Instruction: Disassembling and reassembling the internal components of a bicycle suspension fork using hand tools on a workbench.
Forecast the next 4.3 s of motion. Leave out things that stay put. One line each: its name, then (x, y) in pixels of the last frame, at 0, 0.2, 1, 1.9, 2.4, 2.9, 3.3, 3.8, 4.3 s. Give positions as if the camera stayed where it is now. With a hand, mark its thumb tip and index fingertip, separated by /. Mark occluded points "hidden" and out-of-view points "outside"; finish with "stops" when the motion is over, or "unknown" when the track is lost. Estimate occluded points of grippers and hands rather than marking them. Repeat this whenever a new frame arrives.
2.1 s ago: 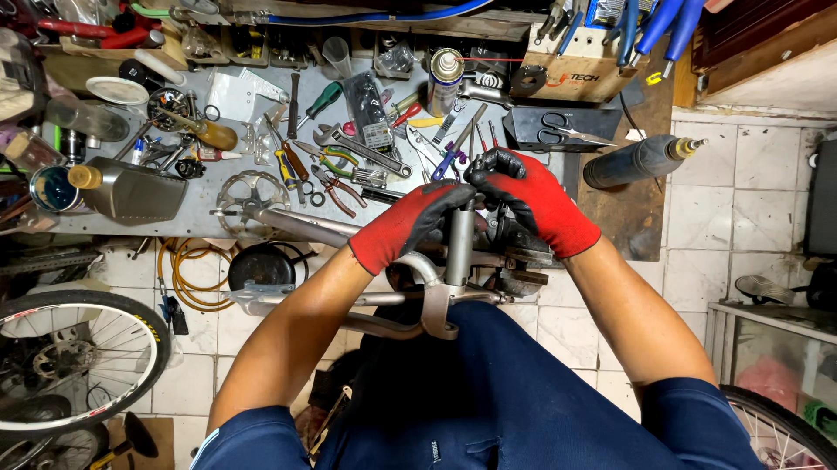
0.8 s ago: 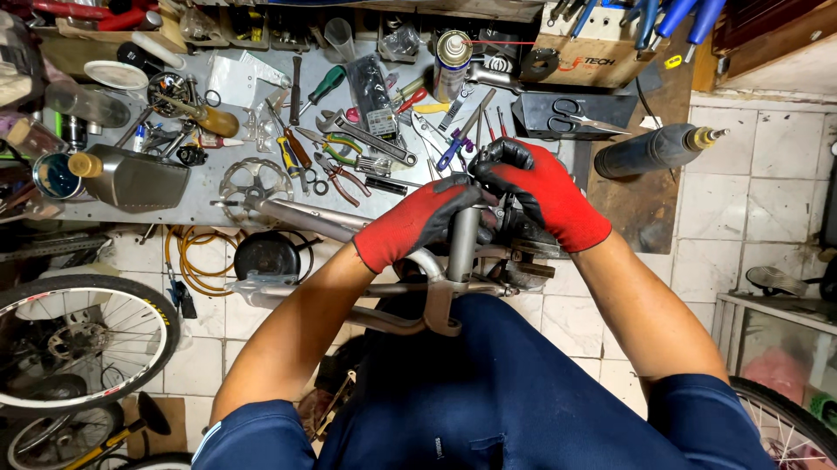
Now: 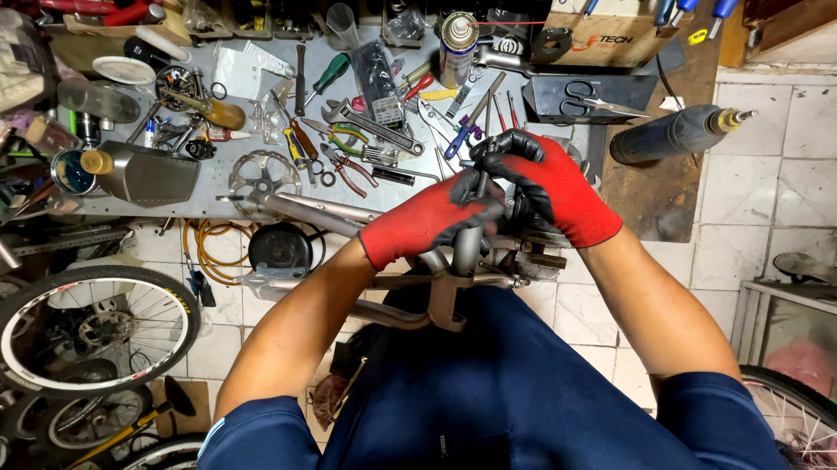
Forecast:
grey metal sleeve tube: (468, 243) (465, 242) (465, 243) (469, 237) (467, 236) (467, 240) (468, 239) (471, 225) (469, 238)
dark threaded rod: (483, 184) (480, 180) (480, 177) (481, 171) (481, 170) (484, 161) (485, 165) stops
left hand: (500, 199)/(489, 199) (498, 185)/(485, 192) (491, 179)/(474, 202) (498, 182)/(508, 197) (487, 179)/(496, 202) (485, 191)/(492, 207) (490, 193)/(479, 205) (499, 224)/(466, 229) (450, 179)/(445, 185)
right hand: (487, 161)/(489, 160) (484, 156)/(489, 159) (486, 156)/(484, 158) (491, 152)/(487, 157) (489, 162)/(474, 159) (484, 171)/(475, 171) (485, 199)/(469, 185) (482, 197)/(467, 188) (485, 197)/(478, 191)

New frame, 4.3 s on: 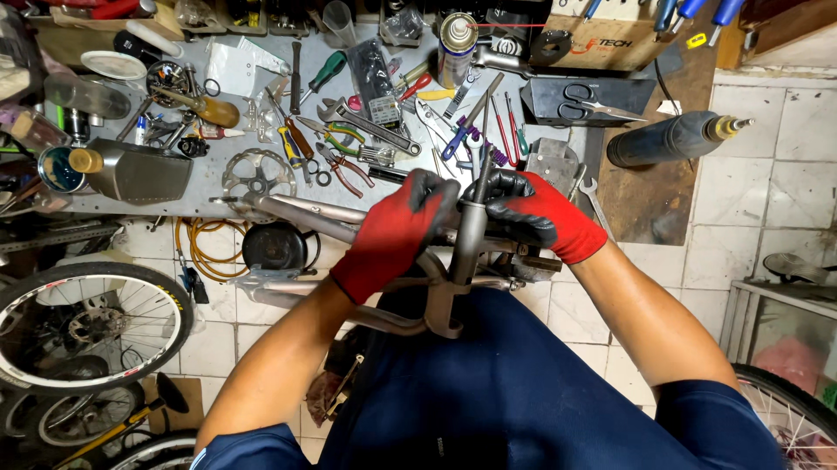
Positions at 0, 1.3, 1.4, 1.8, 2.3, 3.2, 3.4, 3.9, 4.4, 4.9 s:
dark threaded rod: (484, 176) (481, 160) stops
silver hex nut: hidden hidden hidden hidden hidden hidden hidden (554, 192) (515, 150) (483, 138)
left hand: (449, 186)/(444, 191) (480, 172)/(487, 174) (482, 178)/(493, 175) (478, 169)/(482, 180) (478, 174)/(477, 190) (510, 192)/(501, 209) (503, 190)/(499, 207) (496, 187)/(510, 206) (487, 180)/(499, 198) (491, 180)/(496, 199)
right hand: (484, 203)/(476, 196) (480, 189)/(473, 204) (487, 218)/(475, 213) (483, 200)/(476, 204) (482, 152)/(471, 160) (503, 148)/(488, 137) (557, 167)/(565, 158) (551, 199)/(560, 189) (511, 148)/(511, 132) (488, 141)/(488, 128)

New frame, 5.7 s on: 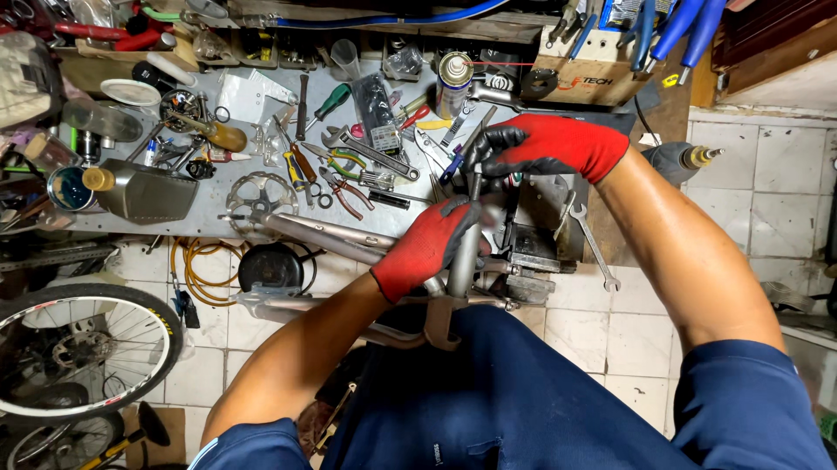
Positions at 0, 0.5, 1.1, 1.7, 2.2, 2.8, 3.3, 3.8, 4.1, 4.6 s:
silver hex nut: (477, 167) (474, 172) (480, 182) hidden hidden (475, 184) (476, 185) (478, 186) (479, 187) (472, 190)
left hand: (489, 200)/(489, 223) (481, 198)/(494, 223) (485, 211)/(495, 229) (477, 210)/(480, 227) (476, 205)/(483, 227) (477, 208)/(486, 230) (476, 207)/(489, 228) (479, 209)/(483, 228) (474, 202)/(467, 221) (475, 213)/(487, 229)
right hand: (488, 168)/(470, 164) (460, 183)/(451, 180) (486, 177)/(480, 196) (466, 165)/(435, 159) (456, 168)/(420, 171) (486, 181)/(495, 220) (494, 168)/(455, 190) (448, 181)/(434, 170) (498, 191)/(490, 191) (485, 190)/(476, 212)

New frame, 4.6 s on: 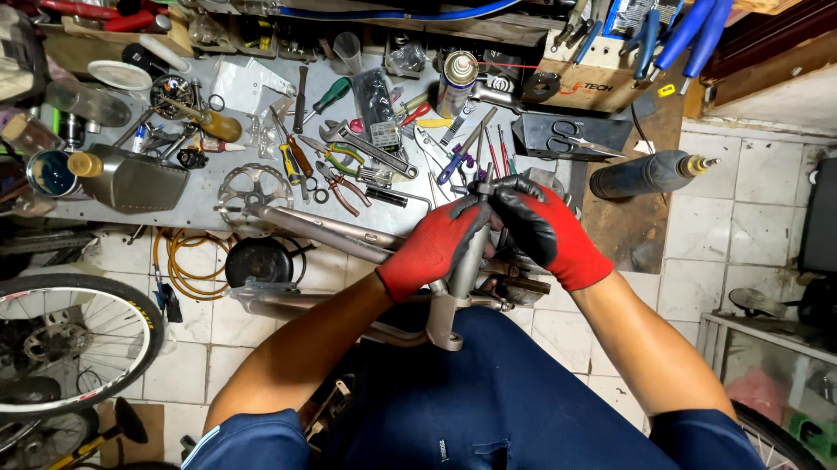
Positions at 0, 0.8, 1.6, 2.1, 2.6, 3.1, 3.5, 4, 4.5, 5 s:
dark threaded rod: (488, 180) hidden (483, 182) (480, 186) (481, 192) (474, 190) (473, 203) (477, 199) (475, 191) (471, 198)
silver hex nut: (484, 188) hidden (479, 197) (477, 196) (480, 197) (471, 197) (472, 199) (473, 201) (474, 204) hidden
left hand: (484, 211)/(496, 227) (477, 218)/(484, 232) (499, 199)/(474, 224) (460, 208)/(459, 212) (498, 161)/(502, 167) (492, 151)/(493, 164) (492, 172)/(486, 180) (496, 168)/(483, 179) (488, 155)/(494, 177) (485, 168)/(483, 176)
right hand: (497, 188)/(487, 210) (478, 183)/(442, 183) (475, 192)/(462, 198) (474, 216)/(477, 185) (484, 181)/(479, 206) (476, 197)/(472, 194) (469, 210)/(464, 201) (479, 205)/(475, 192) (477, 202)/(472, 198) (463, 203)/(457, 201)

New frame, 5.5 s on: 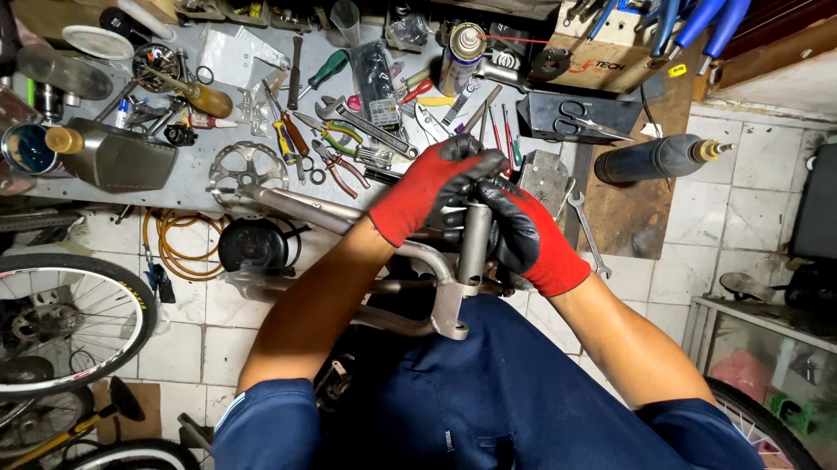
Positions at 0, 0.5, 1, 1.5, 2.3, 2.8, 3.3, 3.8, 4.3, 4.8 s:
left hand: (499, 152)/(496, 155) (495, 152)/(500, 152) (503, 152)/(512, 164) (502, 152)/(493, 162) (500, 159)/(499, 154) (500, 184)/(510, 162) (491, 140)/(510, 166) (500, 148)/(504, 158) (493, 154)/(513, 163) (497, 145)/(515, 159)
right hand: (492, 181)/(483, 182) (488, 189)/(479, 186) (485, 192)/(477, 189) (475, 212)/(470, 194) (490, 193)/(480, 194) (482, 189)/(474, 188) (477, 197)/(472, 192) (478, 193)/(474, 192) (477, 187)/(472, 185) (486, 192)/(480, 187)

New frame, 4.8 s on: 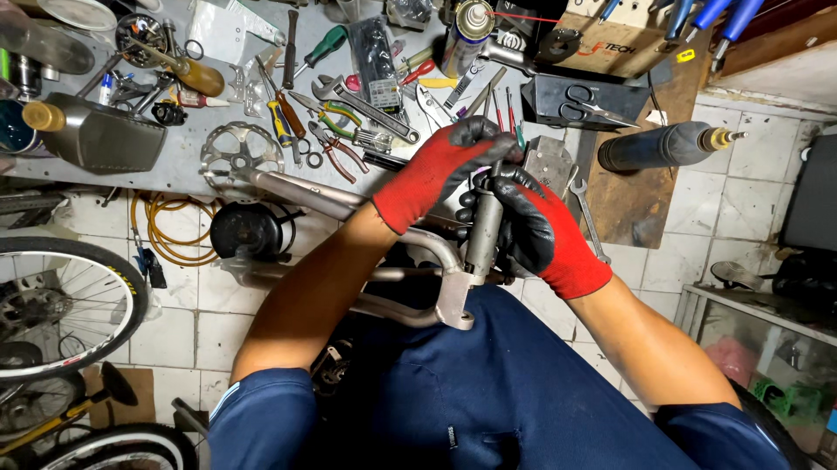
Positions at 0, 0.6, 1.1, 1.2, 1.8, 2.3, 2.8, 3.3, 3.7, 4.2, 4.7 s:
dark threaded rod: (496, 168) (495, 167) (502, 158) (506, 150) (506, 145) (504, 150) (492, 164) stops
left hand: (508, 130)/(525, 144) (509, 138)/(520, 147) (516, 149)/(521, 161) (512, 155)/(515, 168) (519, 160)/(512, 171) (503, 161)/(504, 165) (504, 151)/(505, 149) (511, 135)/(527, 146) (520, 132)/(518, 142) (518, 134)/(525, 154) (513, 134)/(512, 143)
right hand: (493, 179)/(487, 174) (482, 189)/(473, 189) (481, 234)/(476, 216) (475, 230)/(471, 217) (474, 227)/(475, 217) (524, 170)/(513, 167) (500, 177)/(490, 174) (495, 175)/(487, 174) (485, 199)/(483, 177) (489, 173)/(486, 176) (491, 170)/(488, 175)

